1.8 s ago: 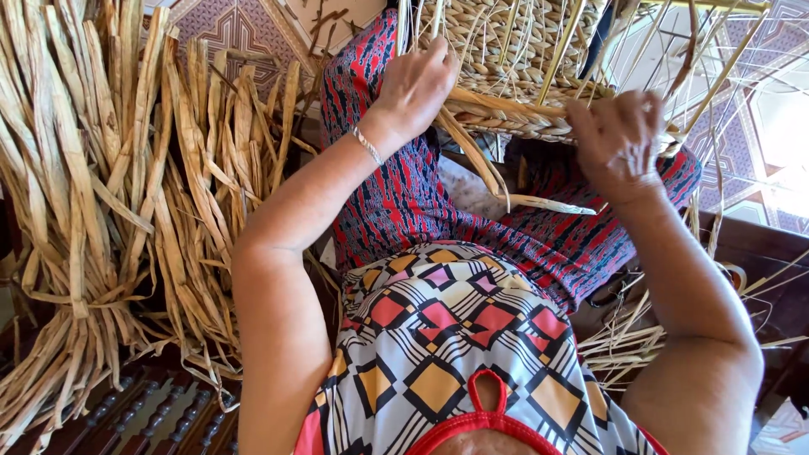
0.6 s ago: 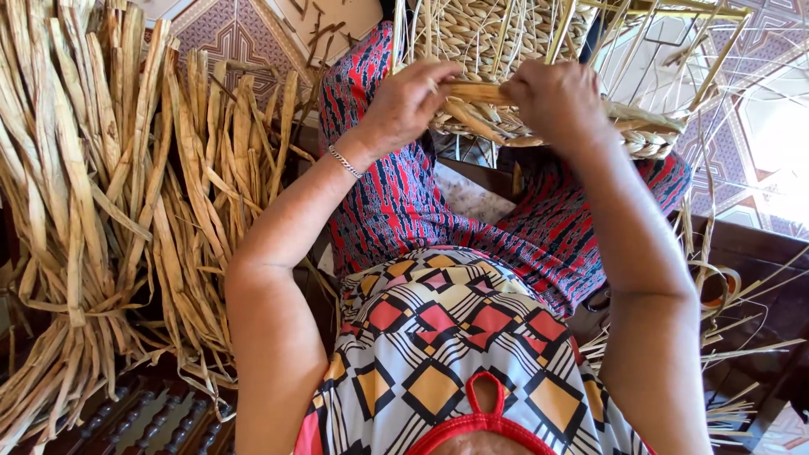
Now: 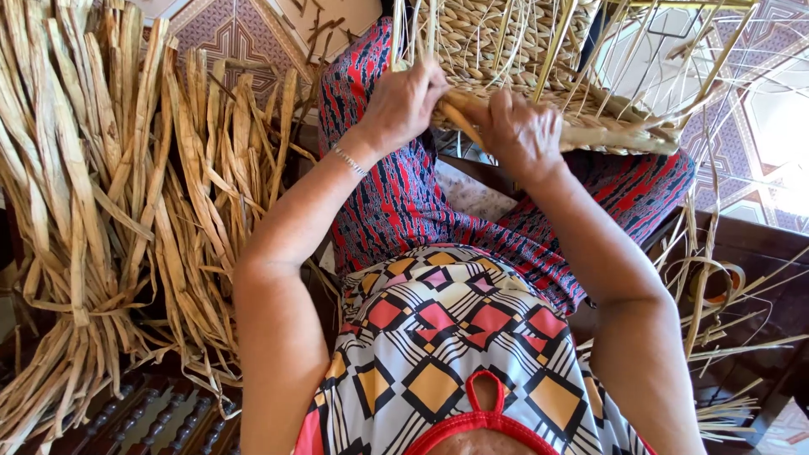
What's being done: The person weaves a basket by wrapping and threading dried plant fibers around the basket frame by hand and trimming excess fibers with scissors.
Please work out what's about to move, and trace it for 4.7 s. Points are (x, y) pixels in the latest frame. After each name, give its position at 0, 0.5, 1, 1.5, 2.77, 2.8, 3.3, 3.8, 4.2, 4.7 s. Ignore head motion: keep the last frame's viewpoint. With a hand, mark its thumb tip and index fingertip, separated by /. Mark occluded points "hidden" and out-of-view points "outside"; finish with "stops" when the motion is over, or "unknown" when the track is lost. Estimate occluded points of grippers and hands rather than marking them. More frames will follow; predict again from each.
woven basket on yellow wire frame: (537, 63) (535, 63) (545, 65) (548, 78) (533, 105) (532, 106) (531, 108) (531, 107) (528, 108) (522, 100)
slender dried fiber strand: (463, 123) (508, 154) (554, 152) (547, 170) (596, 211) (596, 212) (596, 213) (594, 211) (593, 211) (592, 194)
wide dried fiber strand: (575, 131) (553, 148) (587, 145) (574, 150) (597, 198) (596, 199) (596, 205) (594, 203) (593, 203) (591, 173)
thin pale binding string: hidden hidden hidden hidden (444, 136) (444, 137) (445, 149) (441, 156) (440, 161) hidden
left hand: (448, 82)/(439, 79) (455, 74)/(447, 55) (456, 79)/(454, 55) (450, 96)/(446, 95) (442, 156)/(426, 174) (443, 158)/(427, 175) (445, 169)/(427, 186) (443, 177)/(424, 196) (442, 183)/(424, 201) (436, 151)/(431, 115)
right hand: (468, 104)/(498, 114) (548, 164)/(575, 169) (683, 171)/(693, 184) (668, 186)/(685, 141) (441, 153)/(446, 144) (442, 154)/(446, 144) (443, 157)/(447, 145) (442, 155)/(447, 148) (440, 158)/(446, 150) (451, 136)/(464, 120)

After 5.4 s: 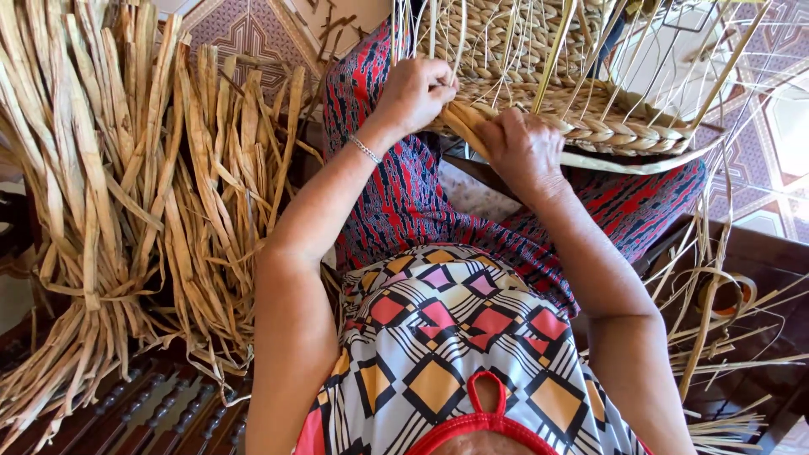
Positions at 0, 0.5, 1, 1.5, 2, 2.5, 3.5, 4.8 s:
woven basket on yellow wire frame: (544, 70) (541, 77) (539, 82) (539, 81) (531, 74) (536, 75) (534, 82) (539, 84)
slender dried fiber strand: (470, 129) (475, 123) (573, 192) (565, 201) (592, 123) (586, 126) (581, 139) (495, 148)
wide dried fiber strand: (607, 164) (607, 159) (598, 157) (590, 163) (628, 172) (629, 189) (599, 186) (618, 147)
left hand: (454, 84)/(451, 85) (454, 77)/(467, 49) (462, 96)/(465, 106) (440, 124)/(469, 100) (464, 139)/(451, 118) (460, 114)/(454, 111) (478, 96)/(479, 102) (481, 123)/(478, 117)
right hand: (483, 123)/(500, 129) (489, 137)/(498, 131) (483, 157)/(499, 146) (480, 156)/(482, 130) (501, 98)/(494, 96) (484, 104)/(504, 107) (503, 157)/(513, 144) (494, 123)/(521, 127)

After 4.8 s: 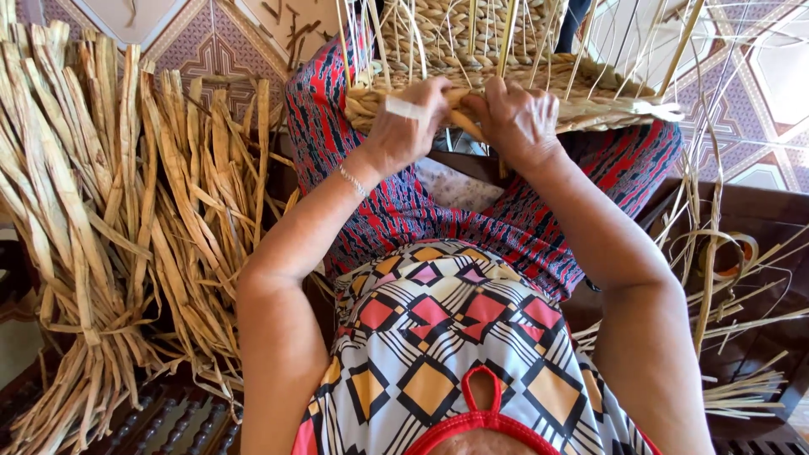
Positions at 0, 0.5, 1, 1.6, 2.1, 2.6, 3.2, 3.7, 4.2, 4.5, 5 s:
woven basket on yellow wire frame: (503, 53) (506, 54) (505, 50) (496, 46) (505, 52) (464, 61) (432, 35) (454, 46) (448, 64) (452, 69) (477, 67)
slender dried fiber strand: (468, 125) (529, 155) (487, 119) (623, 88) (507, 100) (569, 149) (509, 106) (500, 138) (500, 138) (500, 138) (562, 133)
wide dried fiber strand: (594, 110) (542, 118) (599, 126) (567, 145) (540, 161) (504, 166) (529, 147) (522, 182) stops
long dried fiber strand: hidden hidden hidden hidden hidden hidden hidden hidden (248, 60) (352, 96) (526, 95)
left hand: (448, 101)/(443, 95) (450, 78)/(462, 68) (475, 75)/(470, 82) (475, 125)/(458, 109) (472, 93)/(467, 90) (452, 76)/(450, 62) (468, 75)/(467, 17) (317, 82)/(298, 56) (254, 88)/(247, 84) (335, 121)/(336, 113) (400, 93)/(393, 78)
right hand: (462, 99)/(491, 101) (544, 135)/(577, 140) (490, 129)/(490, 111) (494, 84)/(503, 83) (499, 96)/(516, 92) (483, 106)/(507, 113) (569, 111)/(584, 115) (566, 130)/(581, 136) (567, 128)/(566, 122) (399, 131)/(395, 111) outside

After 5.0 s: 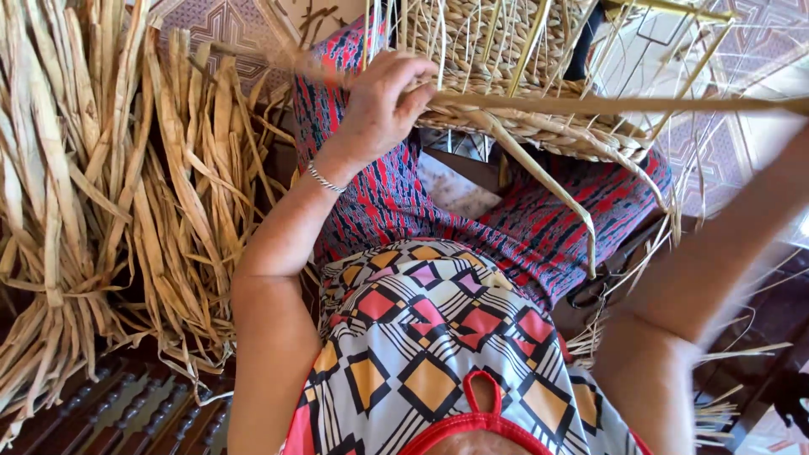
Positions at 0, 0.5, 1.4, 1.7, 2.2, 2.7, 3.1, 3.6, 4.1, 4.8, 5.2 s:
slender dried fiber strand: (594, 142) (592, 128) (612, 141) (539, 115) (617, 151) (553, 144) (547, 145) (539, 155) (558, 159) (548, 153) (540, 154)
wide dried fiber strand: (550, 183) (557, 177) (502, 130) (539, 129) hidden hidden hidden hidden hidden hidden hidden
long dried fiber strand: (556, 105) (604, 125) (703, 167) (701, 166) (502, 36) (522, 50) (569, 64) (588, 95) (679, 151) (633, 159) (639, 177)
left hand: (439, 88)/(434, 72) (488, 91)/(485, 83) (480, 83)/(484, 43) (496, 85)/(501, 92) (492, 81)/(488, 51) (506, 100)/(495, 111) (510, 86)/(497, 94) (509, 72)/(513, 49) (501, 75)/(510, 56) (516, 73)/(524, 69) (513, 104)/(520, 104)
right hand: (804, 32)/(779, 23) (731, 81)/(737, 58) (515, 111)/(526, 96) (565, 137)/(574, 148) (532, 78)/(528, 70) (529, 65)/(532, 42) (577, 76)/(577, 71) (626, 120)/(613, 153) (640, 130)/(643, 136) (539, 171)/(576, 145) (542, 162)/(556, 155)

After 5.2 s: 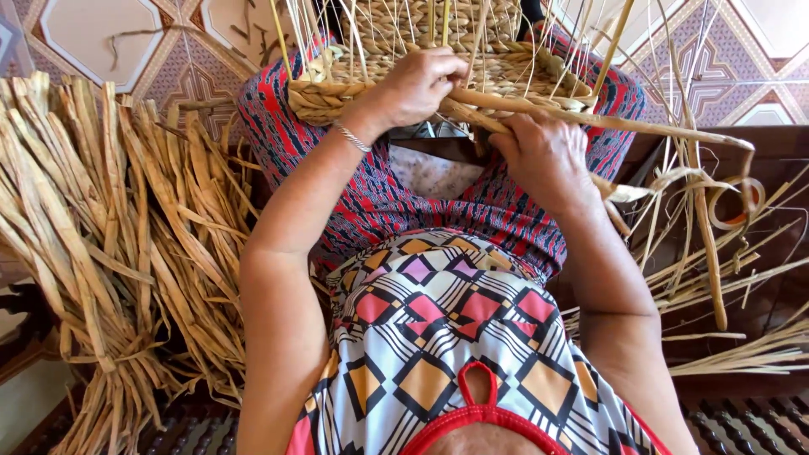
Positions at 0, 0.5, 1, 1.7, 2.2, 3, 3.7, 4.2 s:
slender dried fiber strand: (496, 126) (595, 65) (590, 47) (601, 115) (585, 166) (565, 166) (549, 167) (552, 162)
long dried fiber strand: (607, 123) (541, 155) (528, 169) (541, 166) (490, 135) (616, 89) (601, 45) (565, 104)
left hand: (454, 83)/(463, 81) (451, 107)/(442, 101) (469, 123)/(460, 114) (450, 105)/(454, 110) (466, 71)/(463, 25) (474, 124)/(481, 103) (480, 121)/(472, 116) (481, 104)/(487, 92)
right hand: (493, 137)/(506, 125) (486, 74)/(487, 67) (471, 84)/(480, 78) (478, 92)/(504, 93) (498, 110)/(511, 99) (506, 83)/(518, 80) (488, 68)/(505, 71) (528, 97)/(539, 107)

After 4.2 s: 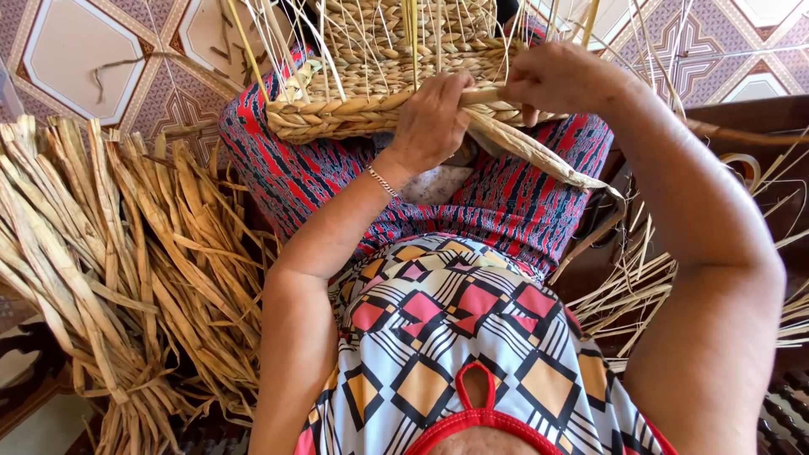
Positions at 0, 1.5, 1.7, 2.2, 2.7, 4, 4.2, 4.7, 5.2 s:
slender dried fiber strand: (537, 154) (606, 101) (632, 92) (615, 89) (606, 168) (557, 157) (555, 145) (521, 136) (523, 131)
long dried fiber strand: (544, 95) (627, 164) (557, 196) (555, 181) (546, 203) (576, 88) (627, 111) (620, 150) (622, 105)
left hand: (461, 104)/(465, 91) (467, 122)/(488, 92) (493, 132)/(470, 109) (476, 107)/(477, 93) (485, 83)/(476, 68) (496, 103)/(499, 84) (501, 100)/(496, 93) (502, 80)/(491, 77) (492, 76)/(494, 78)
right hand: (505, 92)/(518, 100) (521, 79)/(524, 70) (528, 87)/(545, 87) (491, 95)/(519, 87) (506, 111)/(522, 100) (536, 78)/(541, 87) (520, 92)/(538, 83) (519, 106)/(539, 116) (523, 148)/(545, 142)

